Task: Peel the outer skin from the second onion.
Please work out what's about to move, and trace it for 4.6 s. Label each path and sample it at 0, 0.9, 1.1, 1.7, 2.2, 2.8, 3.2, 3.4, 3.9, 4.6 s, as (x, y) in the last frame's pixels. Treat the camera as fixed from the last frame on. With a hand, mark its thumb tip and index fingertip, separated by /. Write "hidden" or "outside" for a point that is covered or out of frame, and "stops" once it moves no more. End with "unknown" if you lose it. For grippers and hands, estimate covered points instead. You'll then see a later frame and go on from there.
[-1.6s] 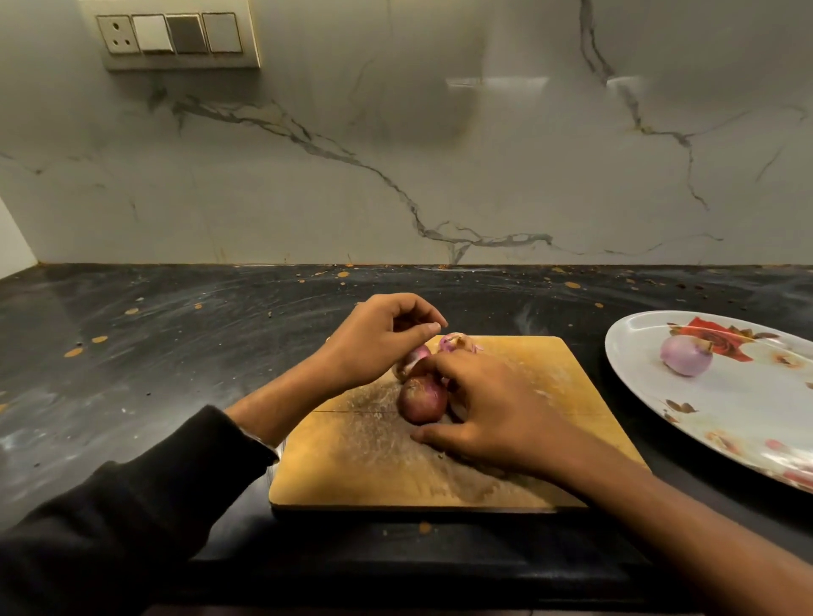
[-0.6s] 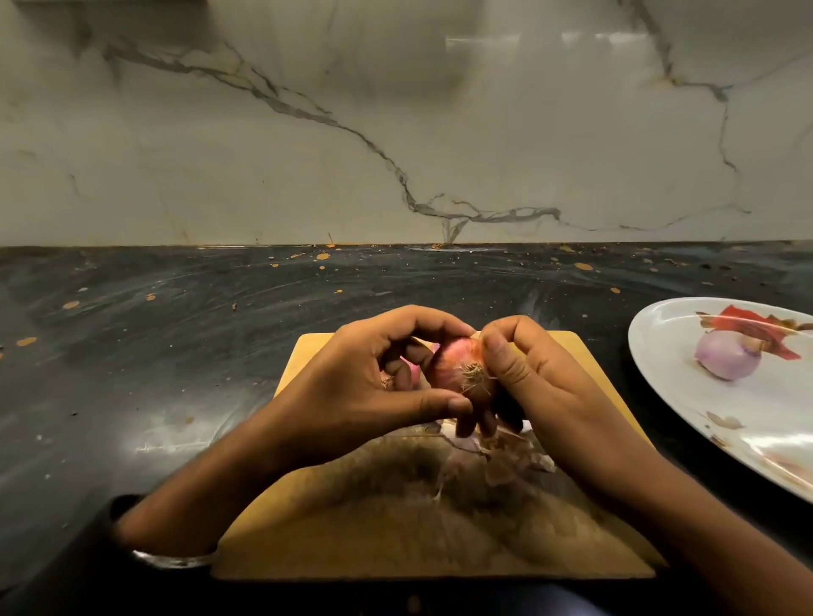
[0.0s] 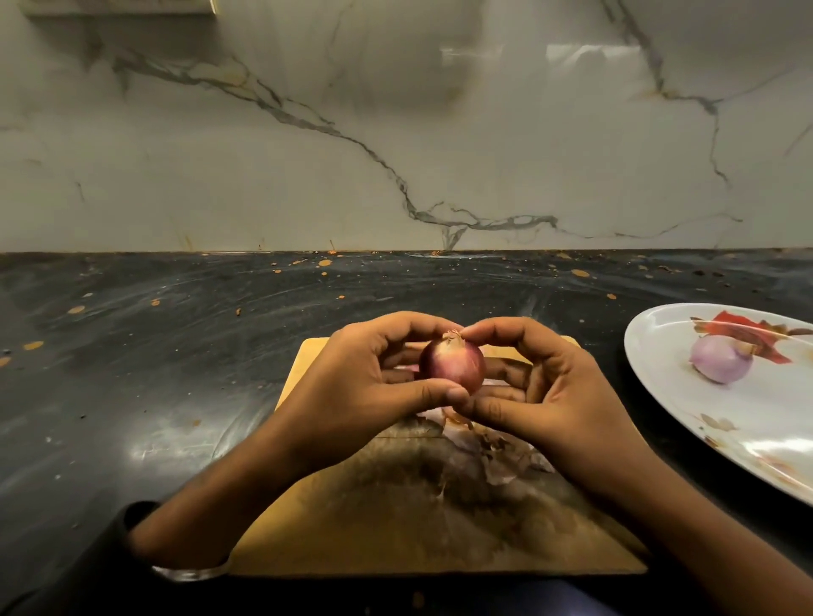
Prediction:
small red onion: (452, 365) (453, 387) (453, 386) (441, 353) (449, 377) (448, 383) (454, 396) (455, 400) (457, 389) (460, 380)
left hand: (458, 399)/(461, 330) (470, 420)/(472, 357) (470, 421)/(469, 355) (446, 384)/(443, 328) (460, 418)/(465, 355) (464, 426)/(461, 363) (474, 437)/(468, 371) (481, 436)/(473, 374) (473, 426)/(477, 369) (467, 413)/(472, 347)
right hand: (460, 415)/(461, 343) (471, 375)/(471, 372) (474, 371)/(475, 384) (484, 372)/(482, 370) (475, 385)/(469, 360) (480, 383)/(470, 375) (475, 387)/(483, 397) (473, 388)/(478, 393) (481, 376)/(485, 375) (484, 368)/(478, 364)

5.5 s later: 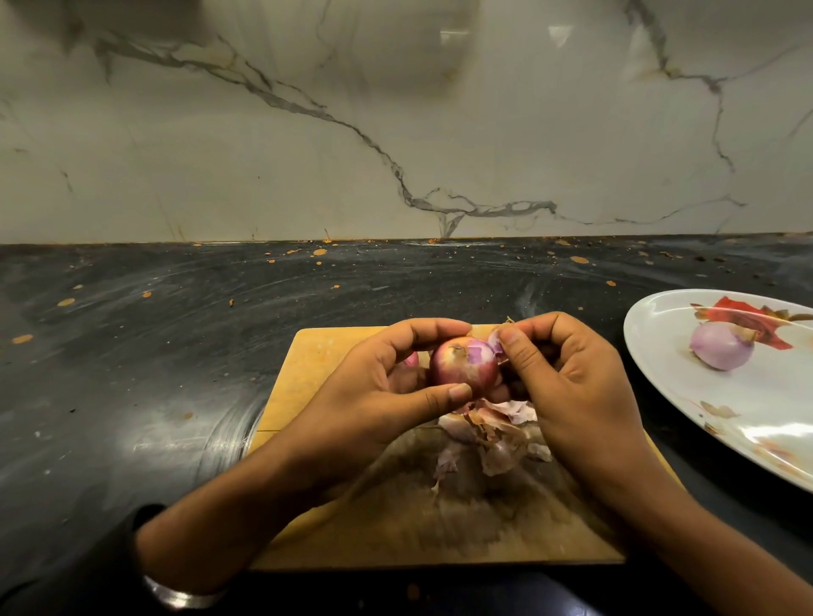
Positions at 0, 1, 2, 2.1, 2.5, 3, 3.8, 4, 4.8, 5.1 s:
left hand: (462, 401)/(470, 333) (454, 376)/(464, 317) (459, 389)/(467, 331) (456, 386)/(463, 328) (459, 390)/(468, 336) (462, 394)/(472, 344) (460, 389)/(471, 329) (455, 383)/(465, 325) (454, 379)/(474, 340) (466, 383)/(476, 343)
right hand: (504, 332)/(499, 343) (490, 365)/(471, 360) (493, 347)/(480, 339) (492, 347)/(477, 334) (489, 363)/(474, 352) (490, 360)/(480, 357) (502, 347)/(483, 338) (490, 356)/(475, 340) (480, 368)/(469, 356) (480, 368)/(477, 363)

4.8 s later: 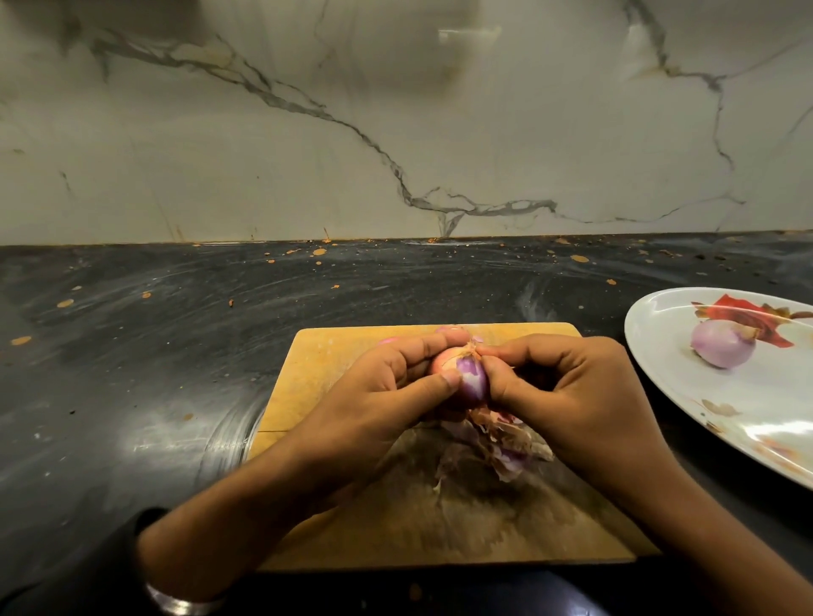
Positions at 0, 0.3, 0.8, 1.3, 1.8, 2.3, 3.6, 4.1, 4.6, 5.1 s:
small red onion: (460, 375) (462, 378) (465, 367) (464, 368) (473, 364) (458, 357) (461, 359) (462, 359) (465, 356) (456, 354)
left hand: (456, 378)/(476, 339) (467, 383)/(478, 342) (466, 384)/(474, 335) (460, 388)/(473, 337) (465, 377)/(470, 322) (456, 375)/(467, 324) (462, 381)/(466, 324) (467, 385)/(476, 324) (466, 380)/(476, 325) (467, 377)/(456, 325)
right hand: (481, 367)/(471, 355) (482, 367)/(479, 362) (497, 344)/(488, 337) (495, 350)/(491, 341) (492, 382)/(466, 388) (497, 357)/(476, 344) (499, 348)/(483, 335) (499, 339)/(487, 341) (514, 346)/(519, 360) (497, 356)/(480, 344)

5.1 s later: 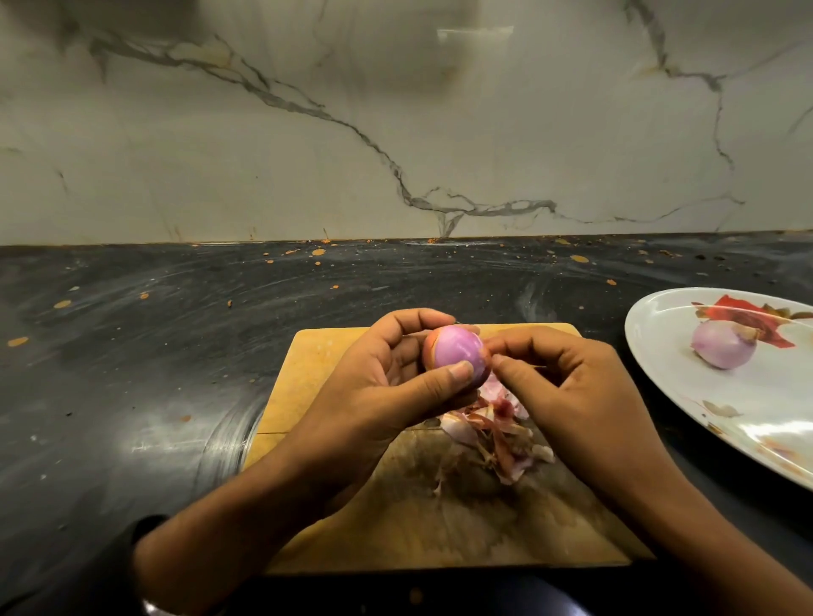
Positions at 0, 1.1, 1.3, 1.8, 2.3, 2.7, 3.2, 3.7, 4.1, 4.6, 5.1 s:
small red onion: (456, 356) (451, 364) (450, 365) (456, 368) (451, 358) (451, 352) (454, 367) (457, 373) (446, 357) (442, 352) (446, 367)
left hand: (468, 379)/(457, 326) (469, 395)/(453, 340) (468, 398)/(450, 341) (473, 404)/(459, 343) (467, 378)/(471, 329) (454, 368)/(470, 322) (472, 399)/(471, 335) (478, 412)/(468, 345) (459, 384)/(451, 331) (446, 356)/(450, 327) (466, 395)/(451, 349)
right hand: (498, 357)/(480, 345) (491, 358)/(477, 342) (494, 358)/(475, 341) (492, 356)/(483, 350) (501, 347)/(485, 347) (514, 337)/(496, 351) (481, 343)/(470, 346) (483, 353)/(468, 353) (513, 331)/(511, 387) (477, 362)/(465, 334) (475, 368)/(468, 353)

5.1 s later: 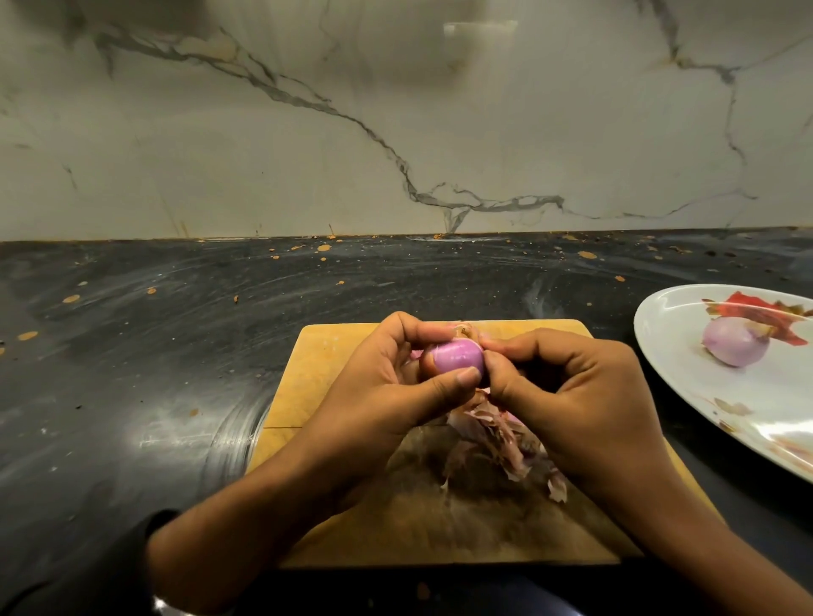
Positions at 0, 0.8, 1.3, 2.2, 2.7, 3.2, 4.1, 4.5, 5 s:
small red onion: (453, 362) (461, 355) (464, 363) (459, 350) (455, 348) (460, 353) (451, 343) (465, 356) (466, 359)
left hand: (474, 390)/(458, 344) (466, 379)/(462, 334) (475, 392)/(467, 343) (464, 361)/(466, 326) (457, 358)/(463, 323) (463, 364)/(466, 328) (440, 341)/(452, 306) (463, 367)/(474, 318) (465, 371)/(479, 323)
right hand: (483, 364)/(476, 349) (494, 346)/(483, 339) (498, 345)/(497, 355) (511, 330)/(488, 342) (484, 356)/(478, 341) (499, 345)/(492, 336) (492, 344)/(475, 368) (497, 348)/(481, 336) (495, 359)/(492, 357)

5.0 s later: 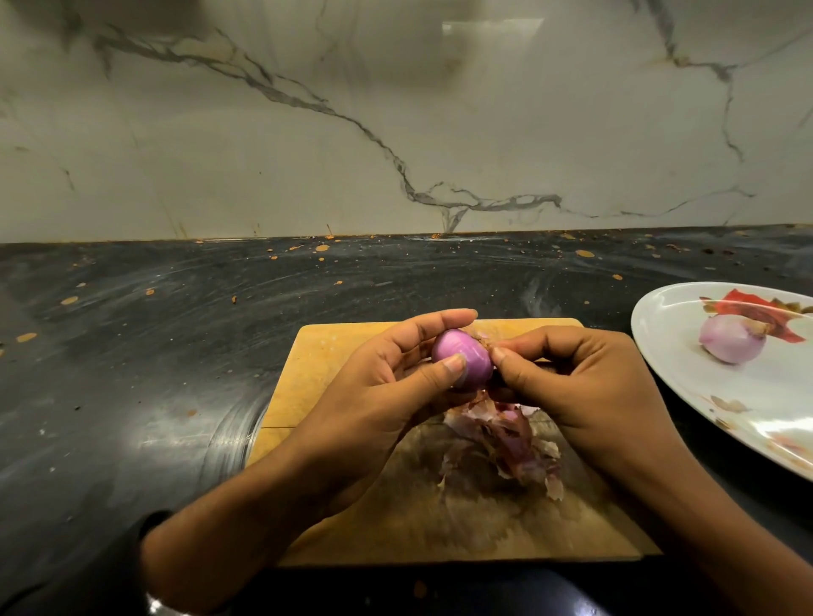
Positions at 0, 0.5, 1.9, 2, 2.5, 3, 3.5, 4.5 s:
left hand: (461, 370)/(475, 321) (453, 352)/(472, 313) (469, 379)/(478, 320) (469, 381)/(480, 321) (461, 365)/(472, 313) (462, 374)/(467, 323) (457, 358)/(466, 324) (464, 375)/(466, 330)
right hand: (491, 358)/(488, 355) (502, 345)/(496, 345) (492, 359)/(485, 346) (493, 361)/(487, 346) (510, 334)/(489, 329) (496, 354)/(480, 336) (503, 349)/(485, 332) (496, 362)/(490, 345)

